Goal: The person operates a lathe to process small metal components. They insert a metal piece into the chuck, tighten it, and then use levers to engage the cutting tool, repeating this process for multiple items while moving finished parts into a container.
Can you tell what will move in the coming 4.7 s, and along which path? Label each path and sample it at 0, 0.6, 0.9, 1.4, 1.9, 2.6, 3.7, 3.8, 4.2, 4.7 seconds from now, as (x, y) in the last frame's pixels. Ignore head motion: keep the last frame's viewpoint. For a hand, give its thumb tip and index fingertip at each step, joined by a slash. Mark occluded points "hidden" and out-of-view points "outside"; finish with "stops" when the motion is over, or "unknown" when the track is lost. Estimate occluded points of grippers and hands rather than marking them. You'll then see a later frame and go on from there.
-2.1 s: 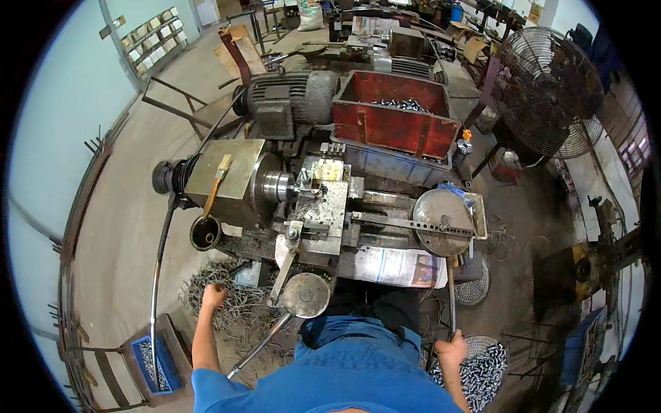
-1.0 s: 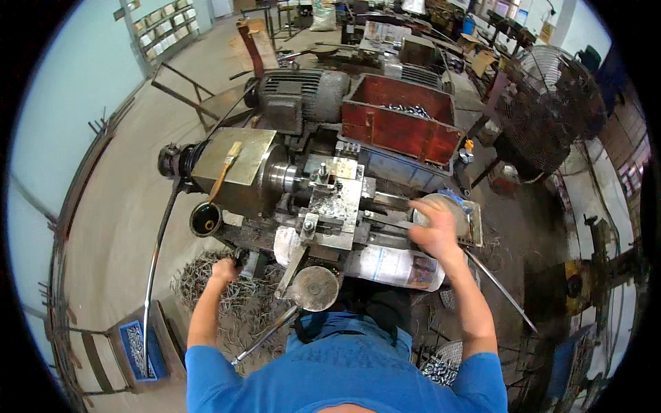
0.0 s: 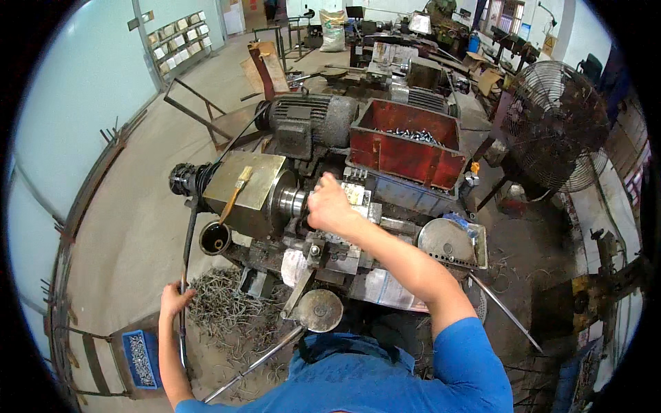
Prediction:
long curved clamp lever: (185, 271) (185, 261) (172, 246) (175, 237) (195, 250) (195, 250) (186, 279) (187, 284) (154, 270) (163, 271)
small shiny metal piece: hidden hidden hidden (449, 383) (463, 318) (330, 267) (316, 205) stops
left hand: (193, 291)/(188, 293) (189, 279)/(188, 281) (176, 276)/(176, 277) (180, 272)/(178, 274) (221, 266)/(217, 251) (334, 271)/(326, 276) (194, 307)/(184, 308) (193, 307)/(184, 306) (146, 287)/(145, 284) (252, 289)/(244, 283)
right hand: (319, 214)/(322, 207) (468, 220)/(468, 201) (490, 335)/(495, 326) (444, 385)/(448, 386) (452, 343)/(459, 326) (346, 296)/(331, 279) (322, 221)/(321, 211) (320, 217)/(320, 209) (318, 213)/(318, 206) (407, 248)/(400, 232)

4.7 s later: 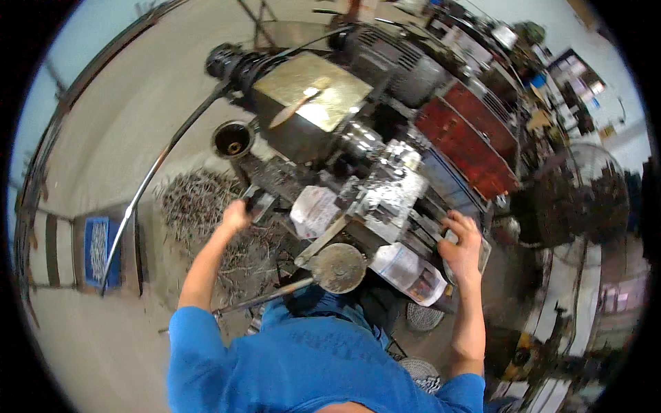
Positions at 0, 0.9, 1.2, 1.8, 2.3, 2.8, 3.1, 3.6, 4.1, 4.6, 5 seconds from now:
long curved clamp lever: (157, 165) (157, 165) (157, 165) (157, 165) (157, 165) (180, 169) (190, 162) (193, 157) (179, 137) (184, 124) (188, 127)
steel feed lever with large disc: hidden (434, 324) (432, 324) (477, 331) (486, 334) stops
steel lathe carriage with tool post: (388, 196) (366, 176) (366, 177) (365, 182) (391, 192) stops
small black switch handle: (249, 204) (206, 222) (216, 207) (249, 198) (227, 181) hidden hidden hidden hidden hidden hidden
small shiny metal piece: (380, 153) (380, 153) (380, 153) (380, 153) (380, 153) (368, 147) (374, 149) hidden hidden hidden hidden
left hand: (250, 209)/(243, 199) (213, 229)/(212, 228) (221, 215)/(218, 213) (255, 204)/(243, 203) (230, 189)/(224, 178) (185, 188)/(168, 194) (190, 190)/(180, 189) (192, 179)/(187, 185) (174, 169)/(172, 170) (176, 163)/(172, 166) (178, 166)/(174, 163)
right hand: (448, 242)/(447, 223) (413, 355)/(418, 355) (405, 354)/(412, 353) (471, 325)/(483, 317) (412, 206)/(416, 184) (362, 170)/(365, 164) (371, 173)/(377, 164) (485, 175)/(490, 157) (461, 346)/(466, 340) (387, 376)/(389, 374) (398, 374)/(401, 373)

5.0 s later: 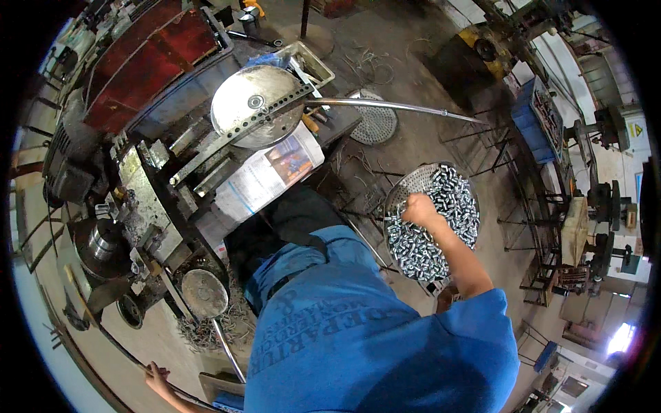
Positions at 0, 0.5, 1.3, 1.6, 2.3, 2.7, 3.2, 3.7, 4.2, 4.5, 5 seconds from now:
long curved clamp lever: (122, 351) (152, 382) (152, 382) (152, 382) (146, 374) (152, 372) stops
steel feed lever with large disc: (401, 106) (401, 106) (401, 106) hidden hidden hidden (389, 108) (353, 163) (348, 163) (402, 112) (397, 108)
steel lathe carriage with tool post: (147, 204) (147, 204) (147, 204) (147, 204) (147, 204) (147, 204) (178, 176) (162, 196) (156, 205) (164, 194) (138, 217)
small black switch handle: hidden hidden hidden hidden hidden hidden (175, 307) (202, 340) (177, 322) (176, 304) (180, 300)
small shiny metal piece: (405, 205) (188, 251) (124, 247) (114, 214) (113, 217) stops
left hand: (149, 362)/(149, 363) (171, 263)/(176, 254) (132, 322)/(119, 305) (154, 385)/(147, 384) (162, 396)/(161, 397) (168, 332)/(165, 334) (181, 312)/(176, 311) (207, 339)/(208, 339) (182, 322)/(178, 320) (183, 302)/(177, 308) (190, 304)/(184, 310)
right hand: (406, 212)/(409, 207) (236, 268)/(197, 257) (148, 245)/(133, 247) (131, 220)/(125, 215) (125, 220)/(119, 218) (147, 194)/(125, 190) (382, 108)/(374, 88) (382, 197)/(388, 184) (378, 201)/(382, 184) (405, 118)/(402, 96) (288, 114)/(274, 87)

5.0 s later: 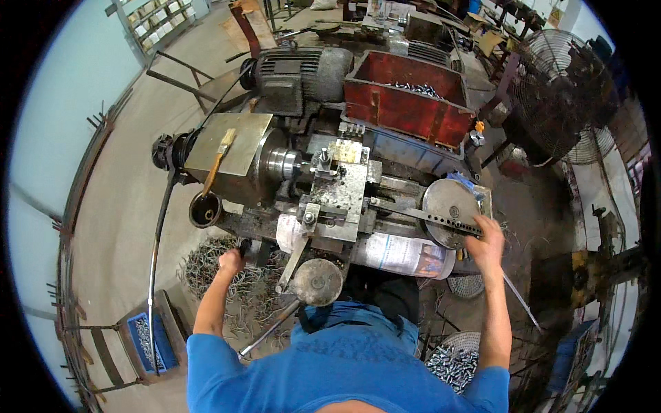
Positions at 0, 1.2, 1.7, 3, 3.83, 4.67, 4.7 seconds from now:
long curved clamp lever: (155, 246) (181, 238) (163, 241) (172, 270) (172, 270) (181, 260) (182, 259)
small shiny metal piece: (307, 165) (363, 105) hidden hidden hidden hidden hidden
small shiny metal piece: hidden hidden hidden (386, 256) (339, 225) (334, 154) (335, 153)
left hand: (247, 260)/(236, 257) (187, 258)/(183, 260) (174, 255)/(174, 258) (292, 251)/(298, 243) (317, 250)/(312, 258) (189, 284)/(179, 286) (186, 285)/(178, 286)
right hand: (470, 239)/(476, 217) (368, 132)/(367, 121) (493, 233)/(496, 212) (401, 301)/(393, 279) (331, 275)/(317, 262) (312, 180)/(313, 173) (313, 180)/(314, 173)

